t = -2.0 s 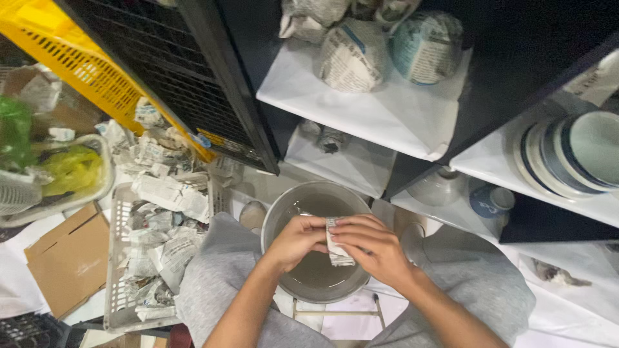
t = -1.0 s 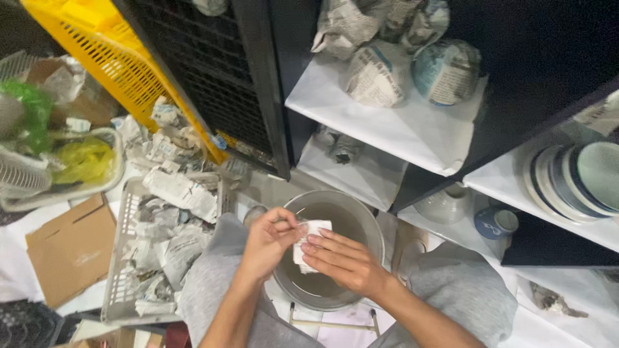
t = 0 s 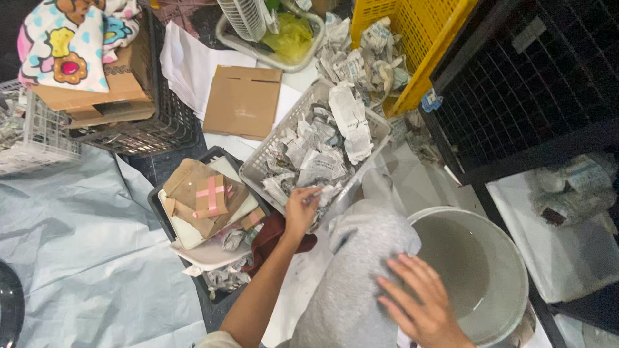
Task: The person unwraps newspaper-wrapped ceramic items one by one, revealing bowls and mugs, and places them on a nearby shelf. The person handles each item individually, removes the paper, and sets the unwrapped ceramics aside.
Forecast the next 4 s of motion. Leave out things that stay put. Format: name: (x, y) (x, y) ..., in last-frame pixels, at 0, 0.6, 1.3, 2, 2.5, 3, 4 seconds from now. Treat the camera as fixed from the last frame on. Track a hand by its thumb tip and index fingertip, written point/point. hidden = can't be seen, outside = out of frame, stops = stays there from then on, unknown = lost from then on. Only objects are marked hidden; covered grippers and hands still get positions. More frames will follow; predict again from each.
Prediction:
small folded newspaper piece: (324, 194) (333, 178) hidden hidden hidden hidden hidden
newspaper wrapping with blue panel and photo: (573, 207) (573, 207) (573, 207) (553, 215) hidden hidden (575, 311)
left hand: (317, 200)/(318, 189) (332, 186)/(334, 184) (394, 159)/(394, 152) (558, 228)/(547, 189) (526, 219)/(532, 196) (535, 241)/(527, 205) (543, 335)/(546, 319)
right hand: (380, 300)/(380, 277) (334, 263)/(336, 240) (398, 253)/(394, 244) (551, 317)/(543, 313) (562, 316)/(553, 308) (552, 309)/(541, 295) (556, 291)/(540, 275)

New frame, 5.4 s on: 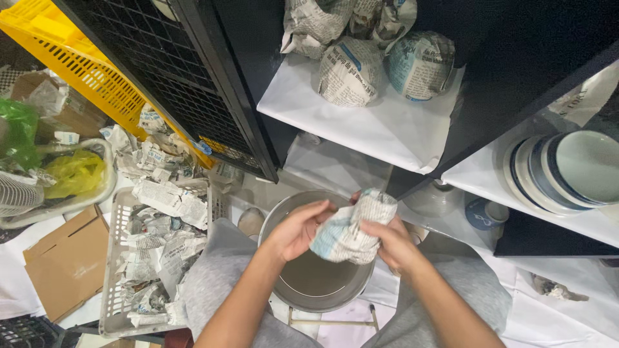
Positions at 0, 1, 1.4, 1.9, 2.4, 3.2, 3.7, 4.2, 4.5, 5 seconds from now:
newspaper wrapping with blue panel and photo: (355, 230) (353, 266) (358, 286) (356, 285) (348, 259) (345, 265) (342, 277) stops
left hand: (324, 202)/(336, 207) (337, 225)/(339, 218) (327, 266)/(338, 263) (324, 264)/(334, 262) (319, 202)/(324, 210) (331, 233)/(340, 208) (333, 245)/(341, 237) (325, 254)/(342, 237) (333, 242)/(339, 232) (327, 229)/(334, 225)
right hand: (362, 225)/(356, 199) (347, 274)/(343, 211) (347, 290)/(325, 249) (346, 290)/(323, 256) (347, 256)/(340, 236) (350, 258)/(338, 240) (349, 277)/(332, 257) (355, 286)/(335, 265) (353, 281)/(340, 262) (348, 287)/(334, 262)

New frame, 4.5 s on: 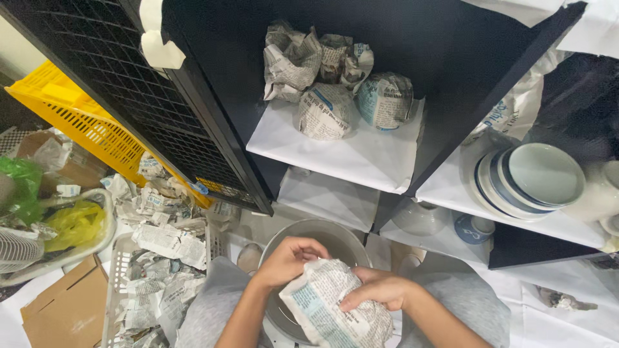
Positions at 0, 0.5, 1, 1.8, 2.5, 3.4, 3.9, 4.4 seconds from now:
newspaper wrapping with blue panel and photo: (336, 305) (335, 305) (335, 304) (328, 306) (329, 307) (336, 245) (320, 236) (327, 226)
left hand: (323, 269)/(328, 259) (317, 256)/(323, 252) (319, 263)/(328, 242) (333, 265)/(346, 263) (311, 276)/(322, 257) (328, 248)/(347, 246) (325, 248)/(313, 227) (309, 239)/(308, 224)
right hand: (345, 306)/(333, 289) (341, 312)/(327, 289) (341, 316)/(326, 293) (335, 316)/(321, 296) (339, 311)/(324, 288) (346, 240)/(343, 231) (330, 268)/(342, 228) (370, 230)/(366, 226)

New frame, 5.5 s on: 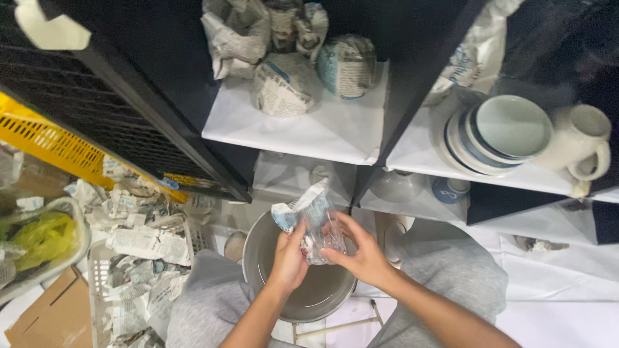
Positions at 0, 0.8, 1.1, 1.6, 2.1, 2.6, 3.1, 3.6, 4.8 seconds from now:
newspaper wrapping with blue panel and photo: (305, 217) (325, 254) (345, 259) (343, 276) (347, 281) (348, 280) (347, 260) (327, 248) (315, 258)
clear drinking glass: (327, 235) (397, 224) (423, 205) hidden hidden hidden hidden hidden hidden
left hand: (302, 220)/(312, 215) (326, 249)/(331, 240) (340, 262)/(348, 255) (353, 278)/(350, 258) (361, 285)/(359, 262) (361, 283)/(360, 261) (349, 258)/(350, 240) (297, 239)/(291, 198) (271, 228)/(292, 228)
right hand: (324, 254)/(331, 213) (395, 233)/(402, 206) (423, 218)/(436, 198) (443, 164)/(447, 150) (441, 154)/(444, 140) (437, 157)/(441, 146) (417, 178)/(423, 167) (340, 242)/(337, 232) (343, 245)/(335, 234)

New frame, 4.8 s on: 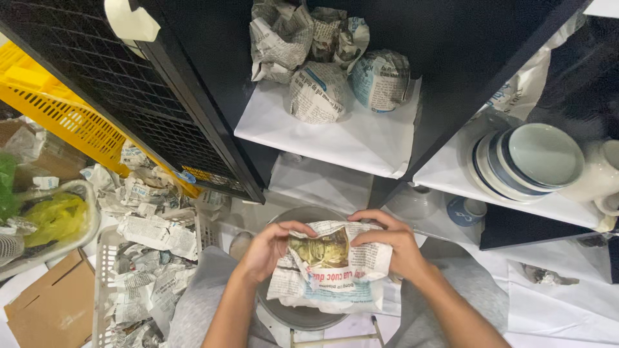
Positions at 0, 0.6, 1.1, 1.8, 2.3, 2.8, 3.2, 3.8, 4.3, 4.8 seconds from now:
newspaper wrapping with blue panel and photo: (331, 265) (324, 275) (321, 256) (334, 274) (337, 237) (345, 226) (352, 257) (344, 272) (332, 224) (334, 221)
left hand: (288, 231)/(309, 233) (320, 255)/(328, 226) (303, 235)/(306, 219) (317, 269)/(336, 265) (319, 242)/(323, 217) (316, 243)/(286, 196) (311, 249)/(322, 250) (329, 272)/(338, 263) (325, 246)/(325, 216) (326, 244)/(321, 212)
right hand: (359, 254)/(353, 243) (351, 279)/(337, 267) (358, 246)/(353, 239) (347, 254)/(337, 225) (358, 237)/(357, 212) (360, 232)/(357, 220) (365, 255)/(364, 250) (372, 264)/(353, 262) (348, 244)/(342, 224) (348, 236)/(346, 209)

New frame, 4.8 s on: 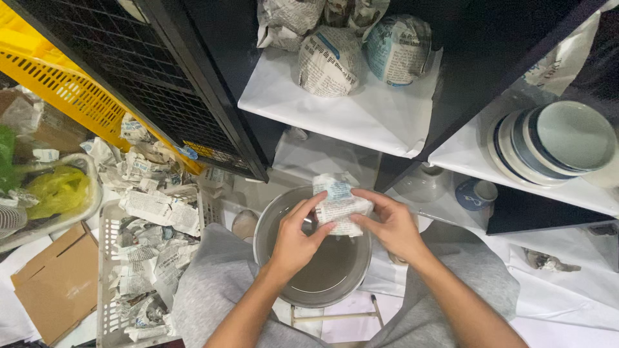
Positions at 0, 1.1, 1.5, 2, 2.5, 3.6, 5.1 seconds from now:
newspaper wrapping with blue panel and photo: (340, 204) (346, 228) (324, 225) (146, 292) (174, 321) hidden hidden
round newspaper-wrapped item with blue stripe: (330, 62) (330, 62) (330, 62) (330, 62) (330, 62) (330, 62) (335, 73)
left hand: (332, 227)/(328, 194) (336, 236)/(342, 228) (312, 226)/(319, 225) (155, 308)/(148, 293) (181, 333)/(162, 332) (192, 259)/(190, 265) (361, 102)/(322, 36)
right hand: (355, 219)/(353, 192) (352, 228)/(350, 199) (341, 212)/(341, 190) (296, 265)/(285, 248) outside/(171, 345) outside/(189, 337) (337, 209)/(327, 199)

